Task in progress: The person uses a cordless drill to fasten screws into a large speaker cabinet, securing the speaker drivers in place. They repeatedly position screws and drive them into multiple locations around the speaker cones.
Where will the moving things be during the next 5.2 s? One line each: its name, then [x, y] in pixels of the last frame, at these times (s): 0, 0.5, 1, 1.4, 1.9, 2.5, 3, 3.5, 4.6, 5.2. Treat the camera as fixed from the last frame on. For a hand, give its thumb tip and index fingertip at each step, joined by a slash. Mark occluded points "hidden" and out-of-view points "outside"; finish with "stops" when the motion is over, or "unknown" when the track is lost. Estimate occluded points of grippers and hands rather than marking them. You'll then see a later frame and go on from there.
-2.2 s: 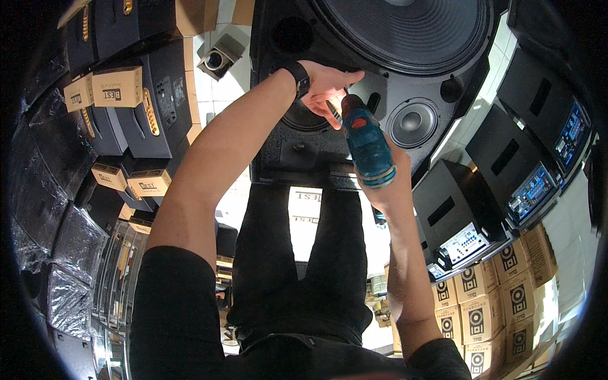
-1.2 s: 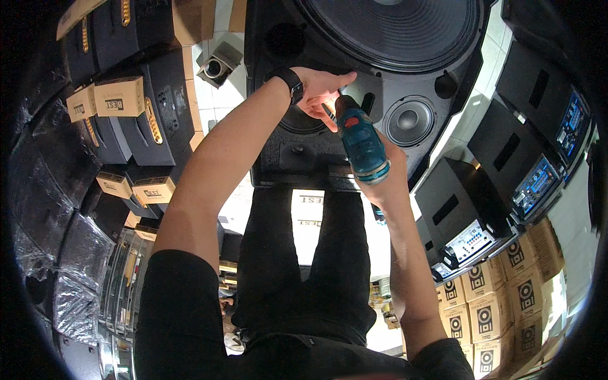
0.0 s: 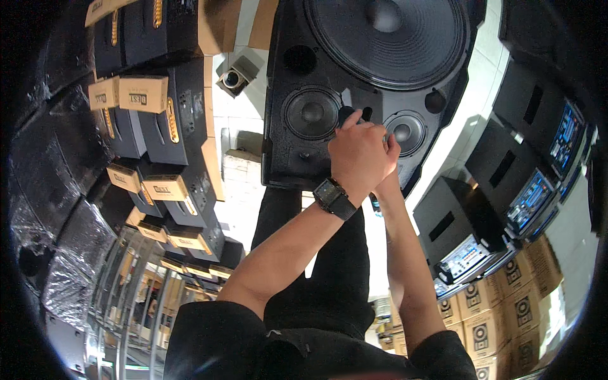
teal cordless drill: [359, 131] [367, 129] [366, 131] [363, 131] [364, 132] [368, 135] [369, 134] [372, 132] [372, 129] [357, 118]
left hand: [390, 138]/[381, 136] [400, 141]/[392, 134] [395, 142]/[390, 139] [398, 143]/[399, 132] [400, 147]/[399, 140] [394, 160]/[391, 152] [392, 159]/[389, 153] [393, 157]/[391, 151] [394, 151]/[391, 144] [241, 210]/[241, 202]
right hand: [349, 156]/[359, 137] [379, 150]/[379, 132] [396, 151]/[389, 133] [397, 145]/[384, 126] [368, 157]/[377, 129] [357, 163]/[372, 133] [362, 163]/[370, 141] [365, 161]/[374, 142] [368, 155]/[376, 129] [346, 139]/[352, 121]

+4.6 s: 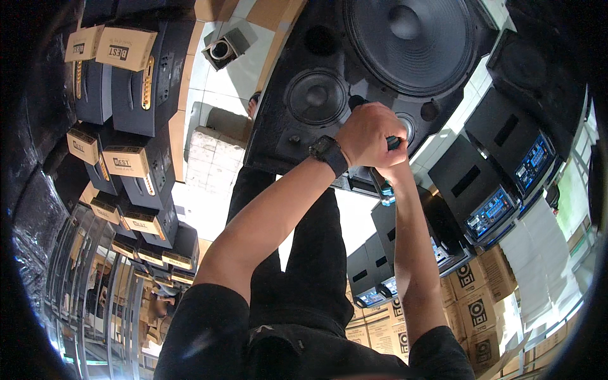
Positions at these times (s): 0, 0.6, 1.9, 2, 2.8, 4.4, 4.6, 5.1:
teal cordless drill: [376, 123] [356, 110] [405, 306] [405, 319] [94, 144] [331, 302] [336, 311] [310, 301]
left hand: [401, 148]/[398, 141] [217, 192]/[217, 183] [304, 277]/[311, 234] [337, 322]/[350, 269] [102, 155]/[95, 131] [199, 80]/[196, 84] [218, 72]/[215, 72] [221, 73]/[210, 71]
right hand: [364, 148]/[375, 125] [342, 130]/[349, 113] [372, 315]/[433, 294] [372, 324]/[443, 305] unknown

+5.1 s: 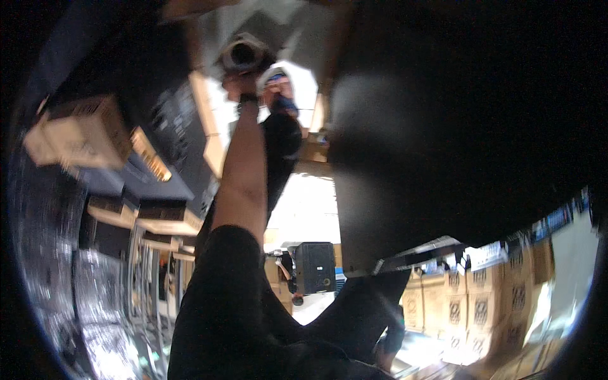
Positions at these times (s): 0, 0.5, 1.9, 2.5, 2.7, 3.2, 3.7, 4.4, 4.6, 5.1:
teal cordless drill: [393, 334] [385, 325] [379, 312] [404, 334] [411, 347] [414, 352] [421, 358] [464, 288] [467, 285] [466, 276]
small black screw: hidden hidden hidden hidden [447, 301] [463, 318] [466, 316] [468, 213] [469, 206] [468, 198]
left hand: [253, 70]/[236, 69] [229, 68]/[220, 69] [437, 216]/[436, 213] [456, 272]/[451, 264] [458, 299]/[452, 293] [472, 318]/[467, 313] [479, 314]/[474, 305] [470, 212]/[465, 216] [470, 207]/[466, 209] [467, 199]/[464, 201]
right hand: [382, 341]/[397, 327] [373, 334]/[394, 319] [364, 324]/[375, 314] [392, 344]/[415, 322] [401, 355]/[424, 336] [403, 360]/[427, 341] [415, 362]/[440, 342] [454, 299]/[475, 274] [456, 296]/[478, 270] [455, 287]/[477, 262]

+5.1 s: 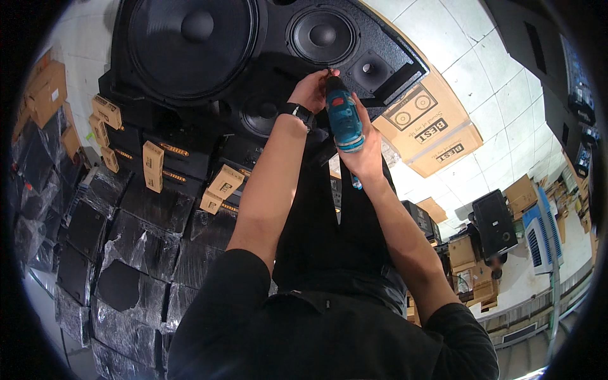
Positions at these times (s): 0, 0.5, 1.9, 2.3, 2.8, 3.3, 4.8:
teal cordless drill: [343, 115] [342, 114] [330, 115] [329, 116] [330, 104] [322, 111] [348, 61]
left hand: [326, 71]/[334, 71] [325, 70]/[334, 72] [315, 72]/[348, 61] [322, 73]/[351, 63] [318, 113]/[315, 97] [340, 107]/[332, 103] [343, 60]/[319, 34]
right hand: [339, 133]/[354, 93] [338, 133]/[352, 91] [326, 128]/[345, 89] [322, 132]/[343, 89] [328, 122]/[345, 82] [336, 112]/[335, 78] [366, 59]/[320, 61]

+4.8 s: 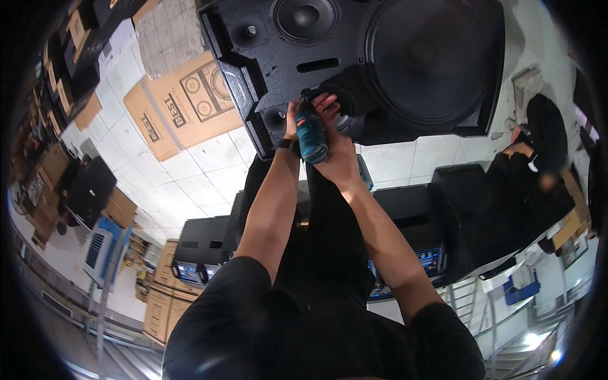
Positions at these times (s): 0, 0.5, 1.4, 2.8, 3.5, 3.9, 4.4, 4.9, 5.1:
teal cordless drill: [311, 132] [318, 137] [322, 133] [327, 126] [343, 129] [335, 135] [331, 138] stops
left hand: [298, 98]/[329, 95] [307, 97]/[333, 89] [310, 95]/[340, 84] [308, 90]/[341, 78] [316, 101]/[327, 96] [316, 98]/[325, 97] stops
right hand: [306, 147]/[322, 109] [317, 149]/[323, 109] [320, 147]/[320, 106] [322, 145]/[320, 102] [335, 150]/[332, 135] [325, 155]/[335, 127] [320, 156]/[333, 121] stops

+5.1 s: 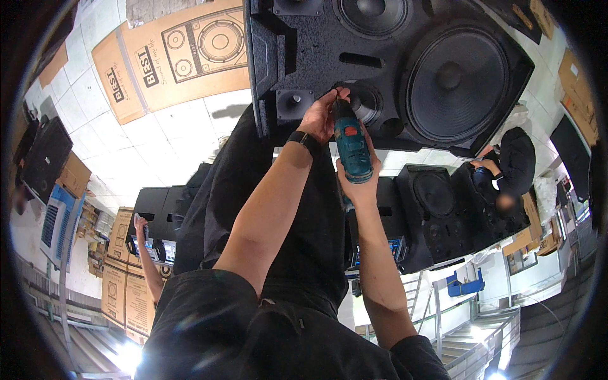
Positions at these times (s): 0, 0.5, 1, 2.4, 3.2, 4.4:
teal cordless drill: [351, 142] [351, 143] [353, 140] [348, 135] [360, 138] [364, 140]
left hand: [333, 90]/[341, 91] [333, 90]/[342, 90] [332, 90]/[342, 90] [334, 85]/[364, 88] [331, 83]/[365, 83] [336, 85]/[361, 82]
right hand: [338, 156]/[362, 121] [342, 155]/[361, 121] [341, 153]/[360, 118] [343, 151]/[355, 101] [357, 153]/[358, 106] [360, 149]/[364, 109]

